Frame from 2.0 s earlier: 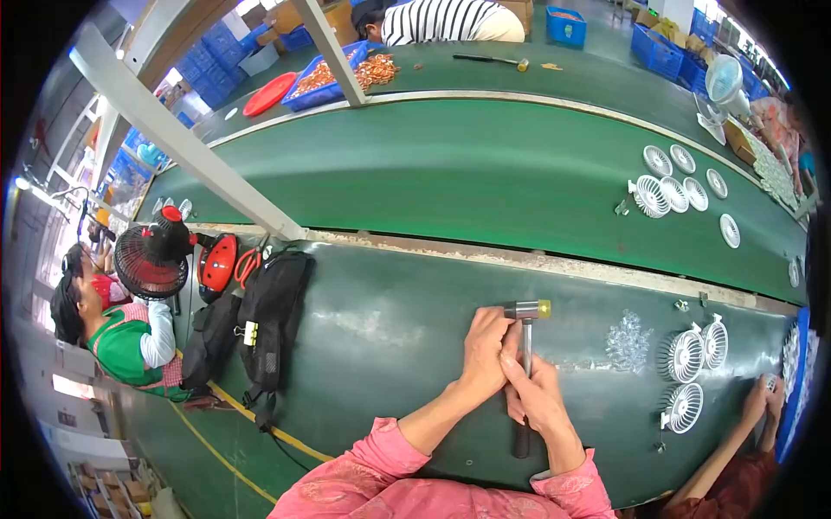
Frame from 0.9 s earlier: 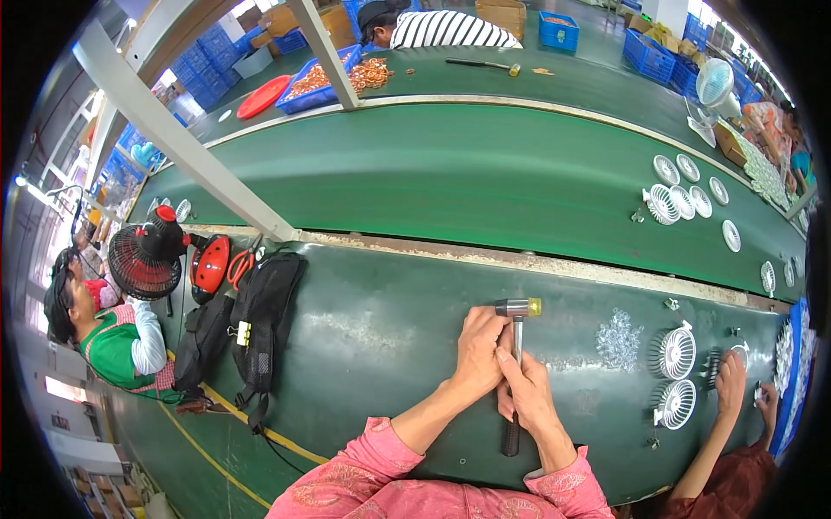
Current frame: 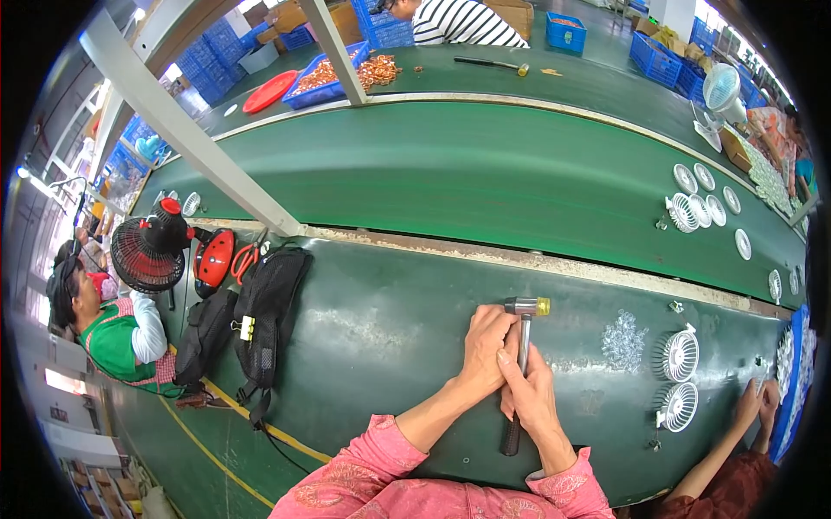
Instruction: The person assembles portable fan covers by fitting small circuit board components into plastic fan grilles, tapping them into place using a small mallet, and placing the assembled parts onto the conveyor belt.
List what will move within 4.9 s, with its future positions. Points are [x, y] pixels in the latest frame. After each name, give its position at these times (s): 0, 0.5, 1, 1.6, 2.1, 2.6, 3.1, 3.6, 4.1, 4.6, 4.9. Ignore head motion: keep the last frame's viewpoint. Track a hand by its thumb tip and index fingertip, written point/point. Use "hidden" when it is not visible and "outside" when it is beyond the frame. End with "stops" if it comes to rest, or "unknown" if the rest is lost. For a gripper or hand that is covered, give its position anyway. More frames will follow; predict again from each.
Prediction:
right hand: [502, 356]/[504, 346] [505, 352]/[504, 364] [504, 353]/[504, 365] [502, 351]/[506, 367] [502, 350]/[505, 368] [498, 351]/[501, 366] [498, 353]/[499, 365] unknown

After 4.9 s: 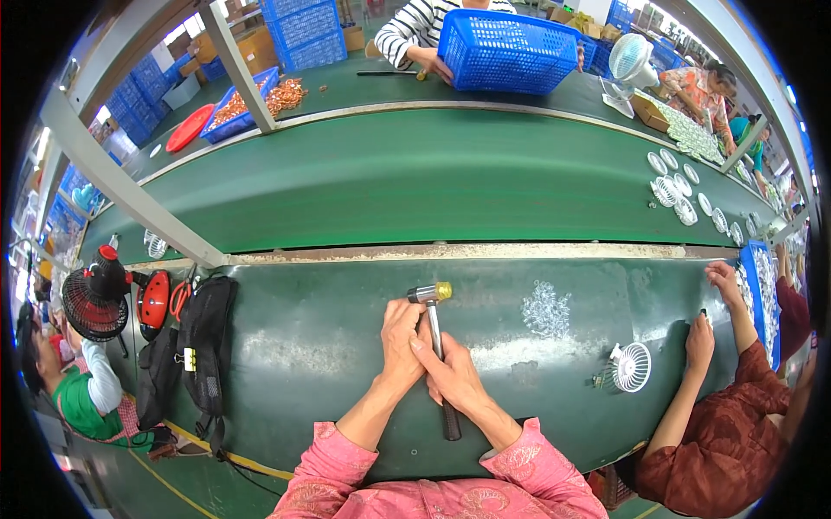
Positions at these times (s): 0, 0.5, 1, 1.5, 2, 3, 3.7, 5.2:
left hand: [428, 318]/[432, 309] [429, 318]/[430, 309] [428, 317]/[431, 309] [425, 317]/[429, 309] [424, 315]/[427, 309] [425, 316]/[428, 309] [424, 316]/[428, 309] [432, 387]/[425, 363]

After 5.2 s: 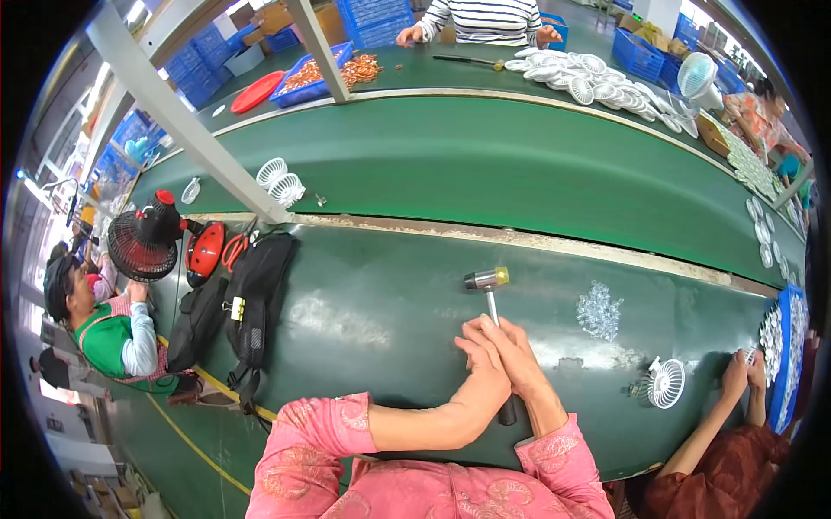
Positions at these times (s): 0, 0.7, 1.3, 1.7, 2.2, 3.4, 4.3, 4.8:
small mallet with yellow and black tips: [493, 315] [501, 318] [514, 304] [521, 308] [520, 318] [557, 333] [537, 325] [493, 393]
white fan grille with circuit board: [287, 191] [287, 191] [287, 191] [287, 191] [317, 193] [450, 397] [447, 380] [446, 370]
left hand: [479, 369]/[477, 344] [486, 363]/[479, 354] [498, 348]/[505, 326] [488, 367]/[495, 352] [339, 204]/[328, 189] [430, 378]/[424, 334] [463, 368]/[485, 369] [454, 366]/[473, 370]
right hand: [483, 319]/[471, 327] [485, 329]/[482, 337] [496, 310]/[498, 323] [513, 306]/[496, 321] [499, 324]/[491, 323] [521, 347]/[516, 339] [501, 336]/[503, 334] [499, 388]/[490, 370]

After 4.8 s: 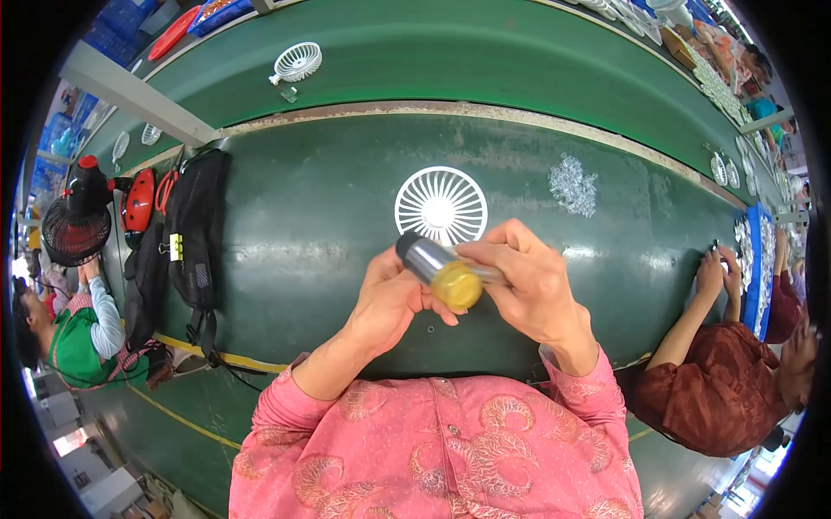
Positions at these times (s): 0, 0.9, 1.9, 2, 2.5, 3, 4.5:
small mallet with yellow and black tips: [478, 272] [450, 286] [465, 269] [456, 276] [515, 191] [502, 191] [492, 222]
white fan grille with circuit board: [441, 210] [445, 218] [437, 211] [436, 212] [425, 214] [429, 214] [419, 200]
left hand: [426, 247]/[448, 251] [436, 242]/[451, 254] [428, 241]/[440, 248] [430, 242]/[433, 255] [417, 237]/[443, 240] [431, 244]/[447, 240] [411, 229]/[421, 226]
right hand: [484, 267]/[471, 245] [476, 280]/[464, 263] [467, 270]/[454, 252] [465, 273]/[452, 255] [485, 208]/[487, 192] [470, 206]/[469, 186] [474, 260]/[475, 250]

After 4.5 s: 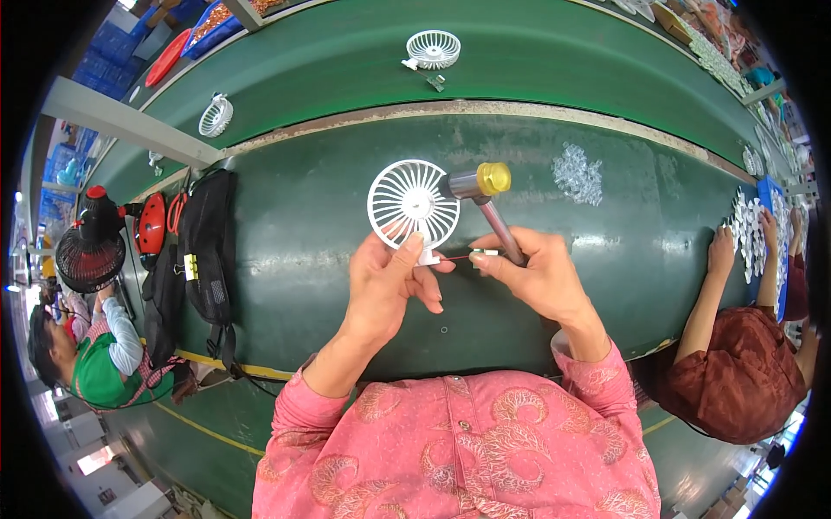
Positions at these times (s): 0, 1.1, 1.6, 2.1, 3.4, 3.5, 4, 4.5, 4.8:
small mallet with yellow and black tips: [495, 221] [509, 194] [537, 216] [590, 204] [524, 232] [521, 231] [529, 230] [523, 241] [533, 231]
white fan grille with circuit board: [414, 206] [445, 250] [449, 248] [438, 259] [460, 281] [460, 281] [466, 280] [456, 280] [451, 274]
left hand: [413, 234]/[424, 230] [467, 300]/[470, 273] [463, 286]/[475, 265] [452, 294]/[459, 277] [466, 312]/[461, 246] [467, 313]/[462, 246] [471, 312]/[464, 244] [467, 306]/[455, 238] [468, 302]/[453, 237]
right hand: [479, 260]/[480, 249] [479, 220]/[480, 225] [544, 236]/[536, 206] [573, 207]/[574, 214] [508, 244]/[494, 253] [505, 243]/[491, 253] [507, 243]/[492, 252] [489, 267]/[485, 250] [492, 262]/[486, 248]

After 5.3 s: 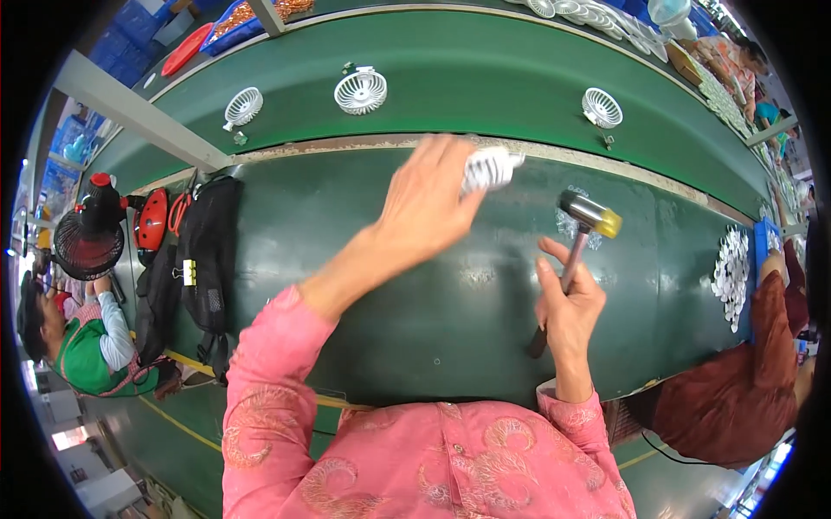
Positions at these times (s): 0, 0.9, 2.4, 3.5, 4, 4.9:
small mallet with yellow and black tips: [573, 257] [534, 261] [513, 226] [475, 290] [493, 276] [537, 243]
white fan grille with circuit board: [484, 170] [610, 121] stops
white fan grille with circuit board: [361, 92] [456, 257] [467, 269] [445, 256] [449, 258] [470, 286]
left hand: [478, 188]/[472, 155] [469, 223]/[471, 243] [466, 289]/[481, 281] [440, 277]/[449, 266] [441, 281]/[448, 271] [457, 332]/[454, 307]
right hand: [541, 262]/[544, 247] [500, 285]/[504, 253] [493, 239]/[483, 246] [491, 313]/[498, 309] [500, 296]/[508, 297] [498, 271]/[495, 272]

